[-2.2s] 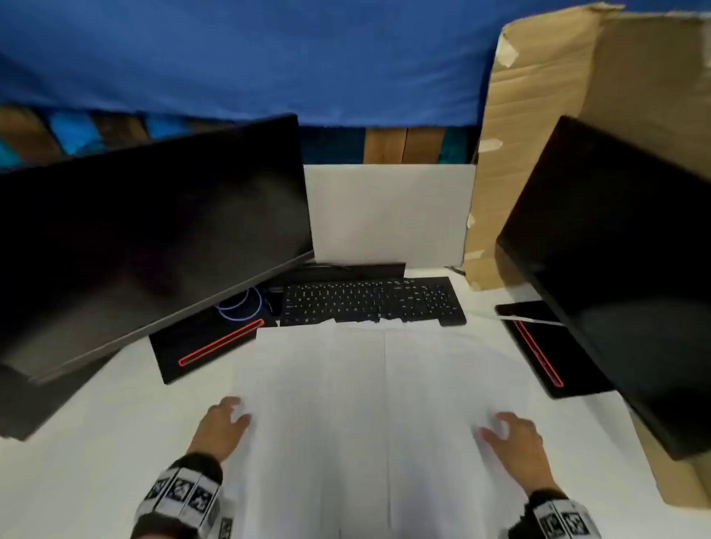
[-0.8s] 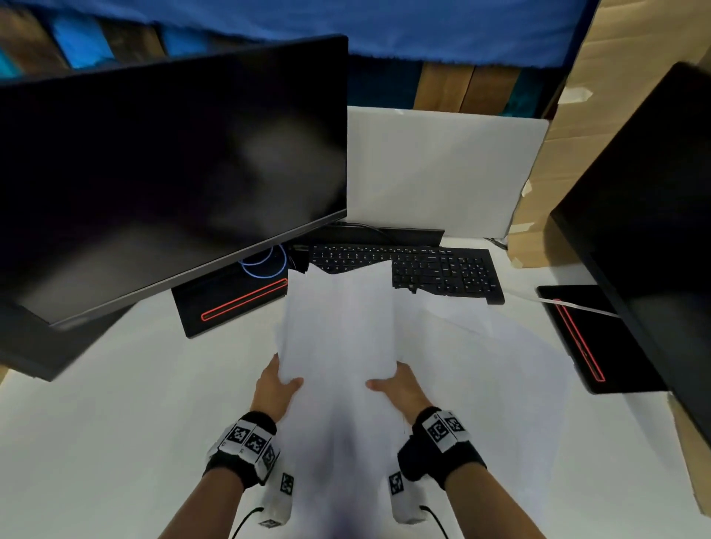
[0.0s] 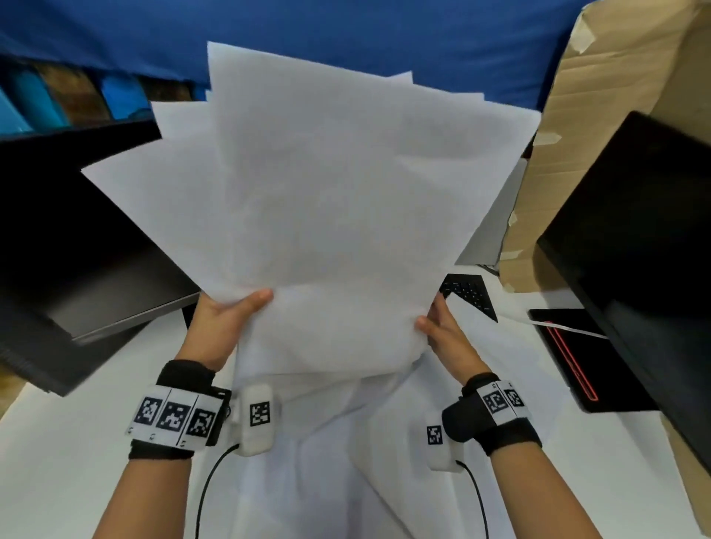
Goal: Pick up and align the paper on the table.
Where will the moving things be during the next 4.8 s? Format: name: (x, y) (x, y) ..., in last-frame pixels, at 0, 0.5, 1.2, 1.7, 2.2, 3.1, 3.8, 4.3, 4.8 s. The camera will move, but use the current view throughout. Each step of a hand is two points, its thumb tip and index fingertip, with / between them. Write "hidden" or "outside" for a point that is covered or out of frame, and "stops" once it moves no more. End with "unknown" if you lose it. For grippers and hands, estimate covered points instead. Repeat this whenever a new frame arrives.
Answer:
stack of white paper: (339, 228) (339, 243) (347, 283) (350, 315) (342, 310) (344, 321) (350, 318) (347, 316) (344, 323)
left hand: (267, 291)/(264, 271) (287, 276)/(281, 261) (303, 304)/(293, 283) (308, 302)/(305, 272) (303, 296)/(293, 265) (307, 325)/(301, 308) (289, 252)/(304, 272) (272, 250)/(286, 231) (313, 333)/(300, 309)
right hand: (410, 314)/(424, 282) (392, 305)/(397, 280) (392, 301)/(405, 271) (390, 305)/(400, 282) (391, 265)/(400, 256) (393, 310)/(392, 302) (424, 245)/(423, 277) (410, 249)/(406, 259) (375, 325)/(383, 304)

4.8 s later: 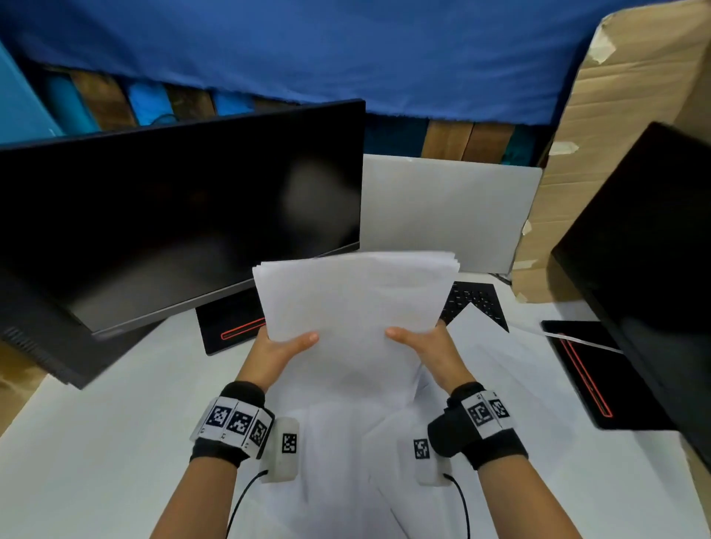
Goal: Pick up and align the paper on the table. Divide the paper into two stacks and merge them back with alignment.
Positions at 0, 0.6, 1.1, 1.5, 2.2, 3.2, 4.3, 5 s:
stack of white paper: (353, 328) (355, 325) (336, 344) (317, 339) (306, 301) (389, 339) (401, 325) (478, 312)
loose white paper sheets: (489, 372) (477, 415) (465, 423) (452, 414) (469, 300) hidden hidden hidden
loose white paper sheets: hidden hidden hidden hidden hidden (340, 440) (340, 440) (353, 409)
left hand: (322, 336)/(310, 312) (318, 359)/(319, 351) (303, 383)/(301, 376) (293, 382)/(289, 375) (293, 342)/(292, 330) (354, 341)/(343, 301) (339, 366)/(330, 350) (314, 409)/(290, 385)
right hand: (384, 330)/(393, 310) (481, 381)/(509, 377) (505, 444)/(524, 437) (499, 437)/(502, 427) (536, 317)/(535, 302) (429, 321)/(443, 299) (432, 356)/(435, 351) (501, 355)/(501, 351)

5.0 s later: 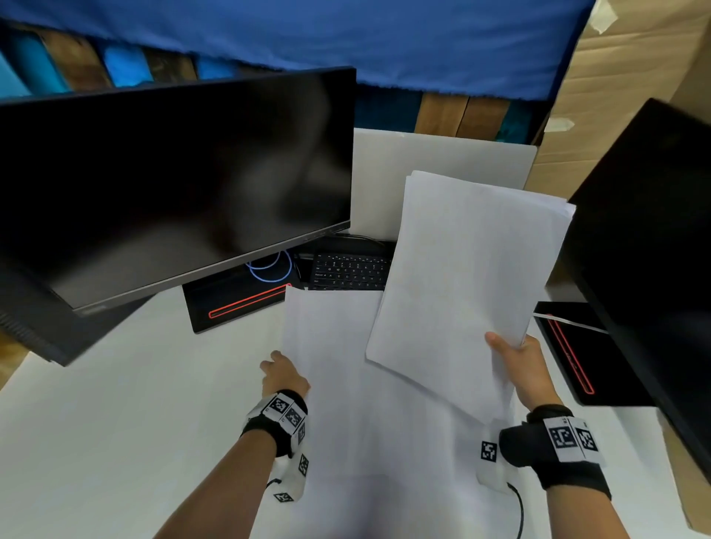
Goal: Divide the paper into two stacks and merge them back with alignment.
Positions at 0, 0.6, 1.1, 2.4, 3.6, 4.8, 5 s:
stack of white paper: (467, 291) (466, 300) (460, 304) (461, 293) (416, 287) (404, 307) (403, 312)
loose white paper sheets: (339, 383) (345, 395) (356, 396) (335, 326) (288, 166) hidden hidden
left hand: (302, 387)/(279, 363) (315, 393)/(298, 370) (311, 376)/(310, 364) (292, 337)/(288, 325) (310, 267)/(296, 245) (320, 213)/(336, 209) (331, 226)/(339, 210)
right hand: (488, 333)/(488, 330) (489, 344)/(490, 339) (484, 346)/(486, 343) (489, 334)/(491, 330) (489, 274)/(455, 277) (516, 219)/(498, 217) (488, 235)/(488, 225)

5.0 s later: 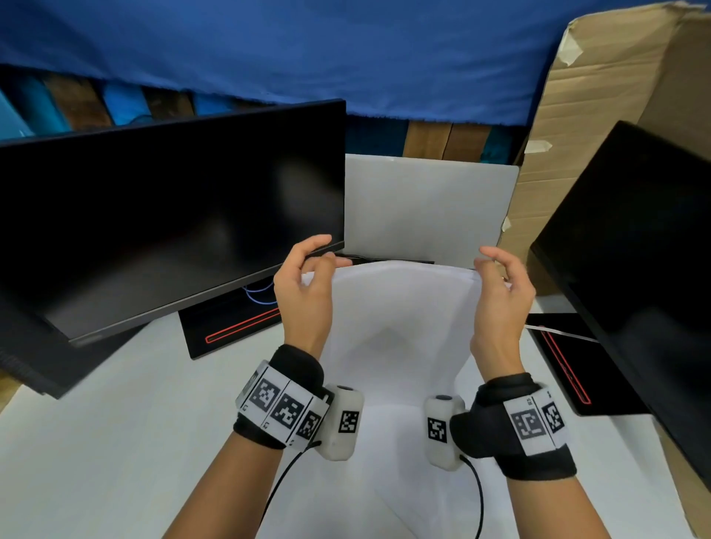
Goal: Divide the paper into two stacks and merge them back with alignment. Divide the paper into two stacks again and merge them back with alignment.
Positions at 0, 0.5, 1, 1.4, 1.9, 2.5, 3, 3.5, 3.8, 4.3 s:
stack of white paper: (400, 331) (391, 327) (381, 332) (397, 273) (308, 333) (291, 332) (288, 329) (293, 323) (284, 327) (284, 325)
loose white paper sheets: (394, 467) (394, 467) (394, 467) (394, 467) (443, 399) (426, 396) (429, 407) (416, 425) (402, 421) (406, 431)
left hand: (328, 251)/(335, 235) (354, 320)/(350, 299) (341, 347)/(336, 328) (341, 332)/(338, 314) (275, 371)/(271, 367) (259, 381)/(254, 376) (257, 376)/(252, 371) (267, 368)/(260, 361) (256, 369)/(251, 364) (256, 368)/(251, 360)
right hand: (477, 254)/(477, 244) (418, 330)/(430, 306) (403, 357)/(414, 348) (423, 314)/(432, 305) (471, 413)/(517, 420) (446, 419)/(509, 410) (471, 396)/(478, 385) (455, 417)/(459, 401) (443, 426)/(449, 414) (450, 421)/(484, 418)

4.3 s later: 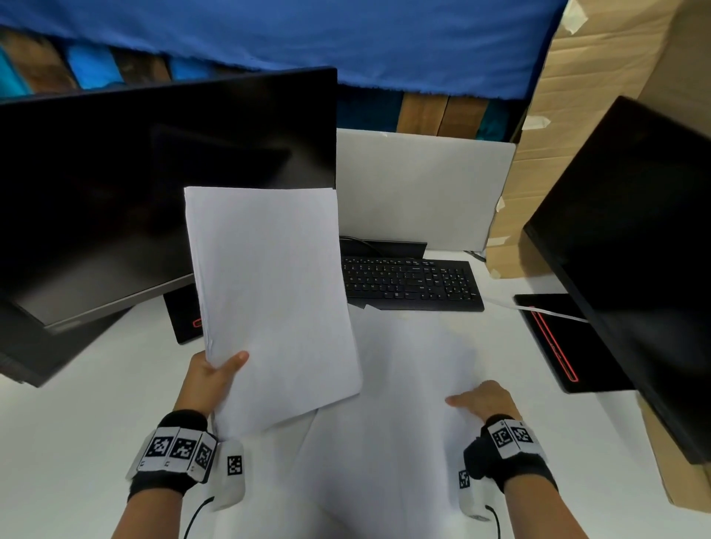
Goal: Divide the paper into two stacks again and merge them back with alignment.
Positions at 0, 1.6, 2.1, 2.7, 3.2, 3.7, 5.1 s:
stack of white paper: (274, 308) (240, 293) (262, 260) (374, 284) (387, 316) (385, 306) (401, 302)
loose white paper sheets: (400, 411) (473, 291) (424, 262) hidden hidden hidden hidden
left hand: (246, 353)/(241, 344) (223, 340)/(214, 337) (275, 326)/(268, 312) (318, 319)/(321, 304) (345, 312)/(338, 285) (343, 282)/(319, 269) (340, 225)/(354, 239)
right hand: (443, 400)/(475, 397) (526, 281)/(542, 259) (492, 252)/(510, 225) (432, 281)/(444, 264) (428, 303)/(443, 278) (430, 312)/(441, 285) (489, 230)/(473, 275)

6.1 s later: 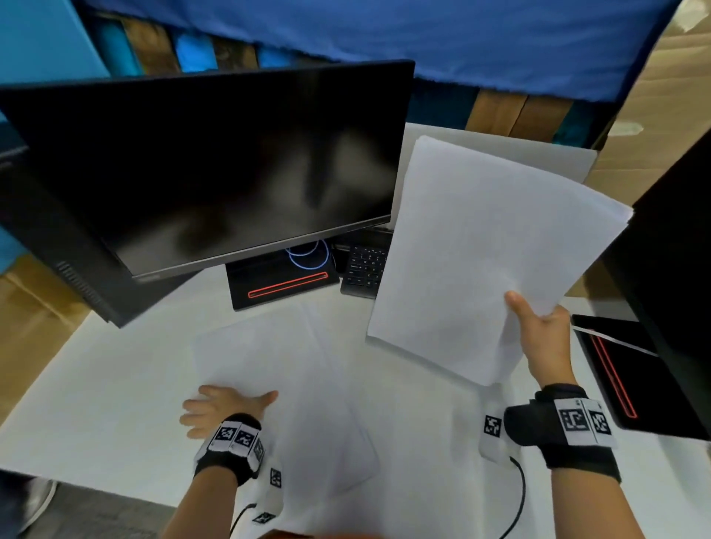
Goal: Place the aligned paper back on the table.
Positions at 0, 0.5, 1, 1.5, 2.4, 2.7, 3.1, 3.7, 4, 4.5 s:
stack of white paper: (483, 261) (501, 268) (548, 273) (448, 274) (424, 295) (431, 294) (421, 300) (418, 300) (418, 301) (418, 308)
loose white paper sheets: (289, 395) (331, 415) (365, 302) (425, 271) hidden hidden hidden hidden hidden hidden
left hand: (280, 397)/(209, 397) (283, 392)/(275, 367) (336, 302)/(319, 258) (379, 258)/(367, 237) (395, 264)/(382, 238) (374, 210)/(386, 222) (390, 276)/(382, 252) (383, 283)/(381, 254) (382, 273)/(384, 250) (378, 306)/(375, 287)
right hand: (509, 290)/(516, 280) (526, 298)/(535, 287) (579, 298)/(585, 296) (513, 291)/(498, 291) (464, 281)/(482, 271) (525, 242)/(507, 262) (459, 294)/(472, 279) (459, 297)/(471, 284) (464, 287)/(479, 281) (439, 327)/(453, 311)

